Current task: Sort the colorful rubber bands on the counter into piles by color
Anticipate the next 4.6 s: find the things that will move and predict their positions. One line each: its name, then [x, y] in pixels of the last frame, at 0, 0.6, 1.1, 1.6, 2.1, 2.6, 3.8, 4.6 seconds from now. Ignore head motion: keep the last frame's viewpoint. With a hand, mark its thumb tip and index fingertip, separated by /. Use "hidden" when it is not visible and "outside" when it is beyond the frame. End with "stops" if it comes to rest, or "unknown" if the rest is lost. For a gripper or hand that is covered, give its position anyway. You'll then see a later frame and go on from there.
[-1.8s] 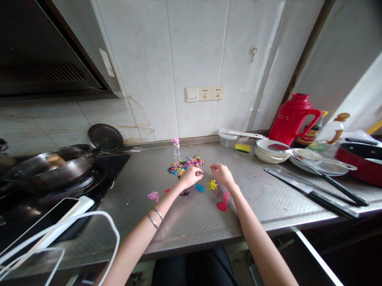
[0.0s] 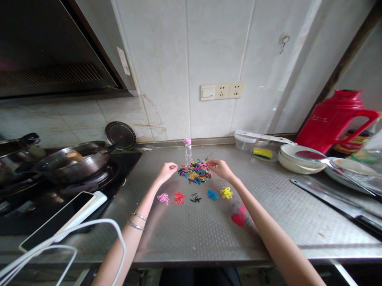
pink rubber band: [207, 163] [161, 196] hidden hidden hidden hidden hidden hidden
left hand: [178, 168]/[179, 168] [173, 168]/[174, 168] [183, 176]/[183, 177] [193, 184]/[190, 183] [188, 181]/[188, 181] [189, 176]/[188, 178] [197, 181]/[197, 182] [206, 188]/[208, 189]
right hand: [209, 167]/[206, 165] [165, 198]/[160, 199] [201, 173]/[196, 172] [212, 175]/[208, 174] [214, 173]/[210, 172] [214, 173]/[210, 172] [205, 173]/[202, 169] [210, 173]/[208, 171]

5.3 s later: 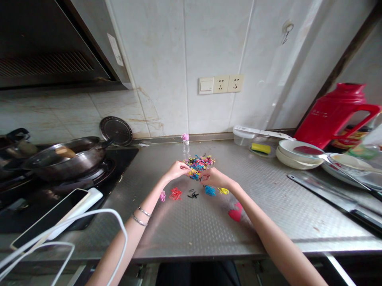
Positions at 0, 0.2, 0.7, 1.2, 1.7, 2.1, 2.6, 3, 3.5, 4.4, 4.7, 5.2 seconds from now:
black rubber band: [201, 180] [195, 190] hidden hidden hidden hidden hidden hidden hidden hidden hidden hidden
left hand: [190, 171]/[192, 171] [189, 171]/[190, 171] [190, 175]/[191, 175] [191, 179]/[192, 178] [190, 174]/[190, 175] [189, 172]/[189, 173] [199, 176]/[198, 176] [201, 179]/[201, 180] [203, 179]/[203, 180] [200, 182]/[195, 180] [194, 178]/[195, 180] [195, 172]/[196, 173]
right hand: [201, 183]/[199, 181] [197, 194]/[194, 191] [213, 167]/[210, 168] [212, 173]/[207, 173] [212, 173]/[208, 173] [210, 172]/[207, 173] [198, 179]/[195, 176] [207, 169]/[206, 168] [208, 176]/[207, 176] [212, 173]/[209, 173] [212, 173]/[209, 174] [208, 172]/[204, 171]

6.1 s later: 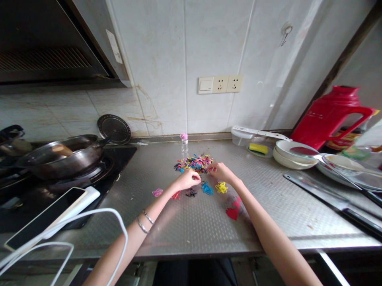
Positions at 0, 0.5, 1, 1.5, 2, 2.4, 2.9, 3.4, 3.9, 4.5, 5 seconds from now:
black rubber band: hidden hidden hidden hidden hidden [208, 168] [195, 181] [192, 190] hidden hidden hidden
left hand: [200, 182]/[201, 183] [191, 186]/[193, 187] [190, 176]/[191, 177] [189, 173]/[190, 175] [190, 172]/[190, 175] [189, 172]/[189, 174] [186, 170]/[187, 172] [186, 171]/[186, 173] [182, 171]/[182, 172] [181, 171]/[181, 172] [185, 168]/[185, 169]
right hand: [211, 172]/[207, 171] [207, 175]/[206, 170] [207, 173]/[205, 170] [207, 172]/[206, 170] [208, 171]/[206, 172] [209, 169]/[207, 169] [199, 181]/[195, 183] [198, 188]/[193, 190] [207, 173]/[202, 172] [209, 172]/[205, 172] [209, 172]/[205, 171]

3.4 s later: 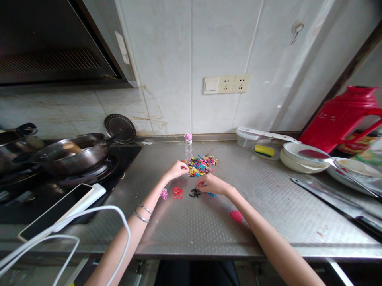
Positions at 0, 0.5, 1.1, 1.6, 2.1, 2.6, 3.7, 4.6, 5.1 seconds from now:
left hand: [189, 171]/[190, 173] [186, 171]/[185, 172] [184, 170]/[184, 172] [189, 168]/[189, 169] [192, 172]/[192, 172] [195, 176]/[196, 177] [196, 173]/[196, 173] [206, 180]/[206, 180] [204, 178]/[205, 180]
right hand: [202, 189]/[197, 190] [211, 173]/[206, 173] [213, 173]/[208, 172] [213, 172]/[209, 172] [206, 175]/[201, 167] [201, 175]/[197, 174] [211, 176]/[207, 175] [214, 177]/[210, 178] [214, 178]/[213, 179]

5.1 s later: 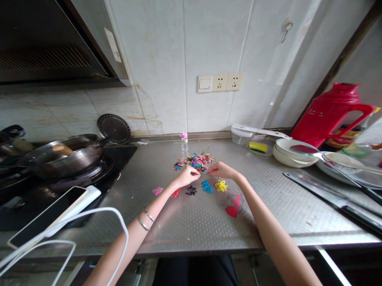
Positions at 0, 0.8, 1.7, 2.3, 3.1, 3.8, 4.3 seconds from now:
pink rubber band: hidden hidden hidden hidden [204, 170] [159, 189] hidden
left hand: [200, 176]/[201, 177] [195, 177]/[196, 177] [196, 174]/[198, 175] [196, 172]/[196, 173] [186, 173]/[187, 174] [169, 166]/[171, 166] [173, 171]/[173, 169]
right hand: [210, 175]/[209, 177] [212, 171]/[207, 172] [203, 176]/[199, 174] [204, 173]/[201, 174] [206, 171]/[204, 172] [163, 188]/[159, 190] [195, 173]/[191, 174]

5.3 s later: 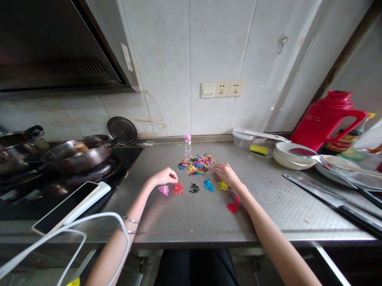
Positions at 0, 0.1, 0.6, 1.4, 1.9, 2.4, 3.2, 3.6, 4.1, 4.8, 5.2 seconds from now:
red rubber band: hidden hidden [210, 168] [200, 170] [181, 183] hidden hidden hidden hidden hidden hidden
blue rubber band: hidden hidden hidden hidden hidden hidden [182, 168] [182, 168] [183, 169] [208, 182] hidden
left hand: [177, 182]/[177, 184] [176, 187]/[177, 188] [175, 181]/[176, 181] [174, 174]/[174, 175] [174, 174]/[175, 176] [172, 174]/[172, 175] [181, 167]/[182, 167] [182, 166]/[182, 168] [183, 169]/[182, 170] [208, 182]/[207, 183] [196, 169]/[196, 169]
right hand: [218, 171]/[212, 169] [217, 171]/[211, 169] [214, 169]/[211, 170] [203, 171]/[199, 171] [183, 186]/[178, 185] [227, 166]/[223, 165] [231, 170]/[227, 169] [230, 170]/[227, 169] [230, 170]/[227, 169] [230, 169]/[227, 169] [227, 171]/[224, 170]

